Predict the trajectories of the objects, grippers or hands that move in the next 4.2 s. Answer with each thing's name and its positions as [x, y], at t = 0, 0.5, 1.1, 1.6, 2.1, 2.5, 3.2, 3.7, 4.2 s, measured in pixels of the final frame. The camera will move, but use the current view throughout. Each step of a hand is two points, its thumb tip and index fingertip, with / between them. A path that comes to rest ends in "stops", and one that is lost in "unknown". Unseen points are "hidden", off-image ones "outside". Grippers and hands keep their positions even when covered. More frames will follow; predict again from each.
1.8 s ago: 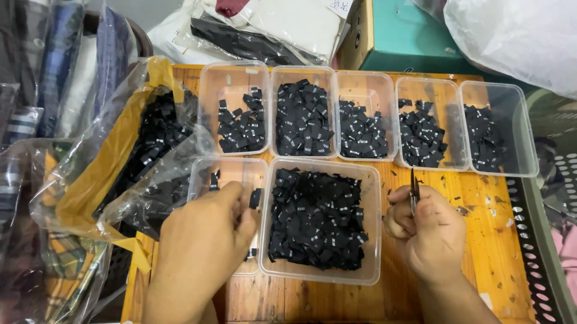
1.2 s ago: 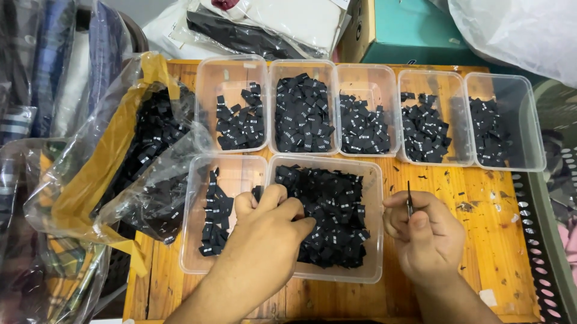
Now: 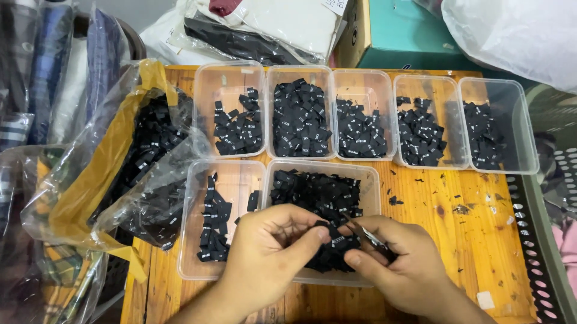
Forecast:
black thread snips: [371, 239] [388, 225] [398, 220] [405, 222] [403, 223] [403, 222] [405, 225] [386, 244] [396, 240]
small black fabric label: [328, 229] [326, 223] [365, 218] [371, 218] [370, 219] [370, 220] [372, 219] [351, 246] [361, 234]
left hand: [326, 232]/[327, 230] [329, 233]/[330, 213] [318, 226]/[332, 220] [325, 242]/[337, 232] [326, 231]/[332, 218] [325, 230]/[331, 211] [317, 235]/[335, 254] [340, 255]/[350, 264] [346, 248]/[345, 219]
right hand: [349, 253]/[345, 231] [366, 230]/[368, 239] [373, 227]/[373, 227] [379, 227]/[378, 222] [379, 229]/[377, 223] [378, 229]/[377, 222] [380, 227]/[380, 222] [365, 250]/[363, 248] [367, 240]/[367, 238]

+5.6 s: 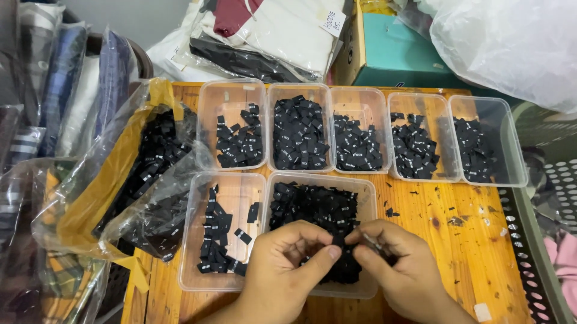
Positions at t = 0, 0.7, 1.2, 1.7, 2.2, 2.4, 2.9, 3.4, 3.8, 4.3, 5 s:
black thread snips: [377, 248] [383, 238] [357, 242] [352, 251] stops
small black fabric label: [343, 245] [344, 243] [326, 235] [327, 238] stops
left hand: [338, 249]/[332, 244] [344, 253]/[341, 250] [322, 239]/[325, 232] [322, 241]/[328, 235] [326, 244]/[329, 237] [326, 245]/[330, 239] [325, 245]/[328, 239] [325, 246]/[328, 243] stops
right hand: [360, 249]/[353, 244] [351, 249]/[349, 242] [367, 255]/[343, 246] [356, 265]/[340, 243] stops

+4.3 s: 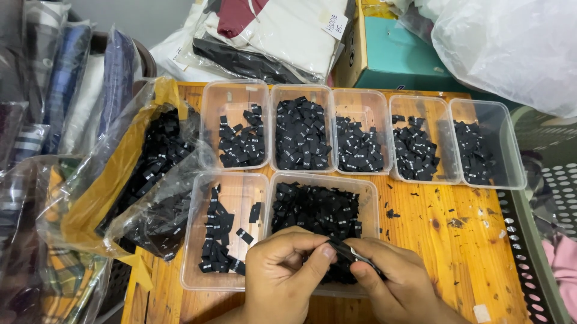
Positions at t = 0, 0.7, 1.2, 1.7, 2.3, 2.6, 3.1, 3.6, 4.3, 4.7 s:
black thread snips: [352, 253] [354, 252] [358, 247] [355, 251] [353, 252] [355, 251] [355, 253] [356, 253] [382, 250] [377, 243]
small black fabric label: [331, 240] [332, 241] [332, 238] [331, 239] [332, 240] [332, 240] [335, 241] [335, 242] [355, 255] [341, 262]
left hand: [331, 246]/[334, 248] [331, 246]/[335, 246] [331, 244]/[335, 243] [330, 244]/[333, 242] [331, 245]/[335, 244] [332, 245]/[334, 243] [334, 247]/[337, 245] [335, 248]/[337, 248] [354, 258]/[352, 253] [361, 273]/[346, 248]
right hand: [356, 269]/[339, 246] [357, 266]/[342, 245] [365, 258]/[344, 243] [357, 264]/[338, 246] [358, 265]/[341, 244] [359, 266]/[342, 244] [359, 266]/[343, 242] [359, 266]/[343, 245] [369, 259]/[356, 246] [363, 248]/[359, 252]

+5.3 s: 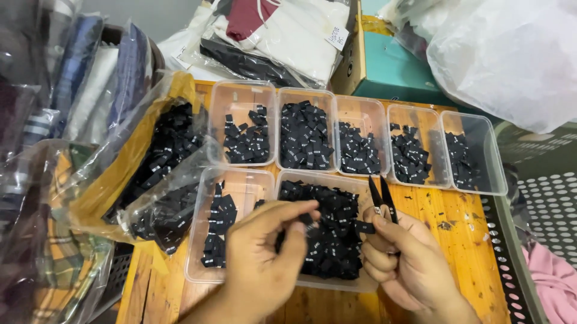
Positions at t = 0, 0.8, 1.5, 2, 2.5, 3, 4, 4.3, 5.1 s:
black thread snips: [383, 203] [385, 226] [375, 248] [372, 233] [348, 251] stops
small black fabric label: [364, 227] [340, 240] [344, 262] [342, 237] [325, 240] stops
left hand: [307, 224]/[318, 205] [338, 245]/[328, 247] [345, 264]/[342, 262] [336, 239]/[335, 245] [320, 240]/[321, 247] [321, 243]/[321, 248] [320, 244]/[322, 249] [322, 244]/[323, 249] [321, 240]/[318, 248]
right hand: [376, 219]/[378, 233] [364, 236]/[358, 233] [351, 261]/[350, 258] [364, 239]/[347, 235] [359, 263]/[339, 260] [354, 265]/[337, 257] [356, 262]/[339, 256] [354, 264]/[338, 256] [355, 252]/[336, 264]

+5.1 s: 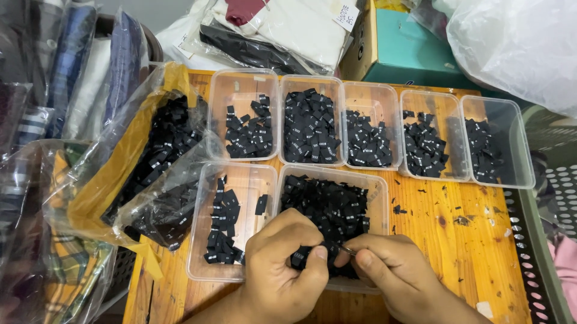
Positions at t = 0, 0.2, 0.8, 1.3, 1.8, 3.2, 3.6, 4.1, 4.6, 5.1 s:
black thread snips: [350, 252] [349, 252] [348, 251] [349, 249] [348, 248] [348, 246] [355, 241] [380, 235] [302, 217] [280, 220]
small black fabric label: [328, 246] [329, 245] [329, 245] [329, 244] [329, 243] [328, 241] [328, 238] [351, 246] hidden hidden
left hand: [321, 244]/[319, 252] [321, 243]/[319, 252] [320, 244]/[318, 252] [321, 243]/[320, 251] [321, 243]/[320, 251] [321, 237]/[323, 247] [323, 237]/[322, 246] [346, 250]/[341, 256] [159, 195]/[165, 183] [219, 200]/[208, 177]
right hand: [361, 254]/[340, 265] [360, 252]/[339, 266] [357, 253]/[340, 263] [356, 252]/[340, 263] [355, 253]/[340, 261] [356, 250]/[343, 261] [365, 246]/[345, 256] [364, 241]/[359, 243] [294, 223]/[294, 231] [267, 227]/[260, 217]

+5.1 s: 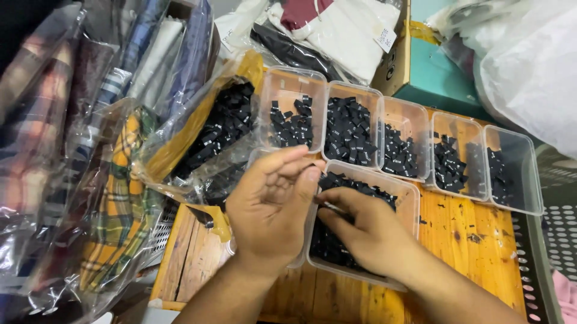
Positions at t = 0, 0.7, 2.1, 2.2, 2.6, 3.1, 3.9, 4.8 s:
black thread snips: [334, 207] [402, 223] [396, 223] [393, 222] [382, 223] [382, 227] [386, 228] [415, 218]
small black fabric label: hidden [382, 218] [381, 210] [381, 210] [373, 208] [369, 208] [371, 210] [389, 234]
left hand: [315, 172]/[306, 150] [381, 210]/[387, 202] [374, 216]/[378, 205] [373, 216]/[376, 205] [367, 212]/[364, 206] [366, 213]/[353, 205] [367, 215]/[355, 209] [408, 251]/[395, 213]
right hand: [322, 211]/[313, 203] [379, 230]/[379, 227] [409, 229]/[381, 231] [406, 230]/[380, 230] [398, 234]/[376, 234] [390, 239]/[374, 232] [394, 236]/[378, 231] [406, 231]/[404, 241]

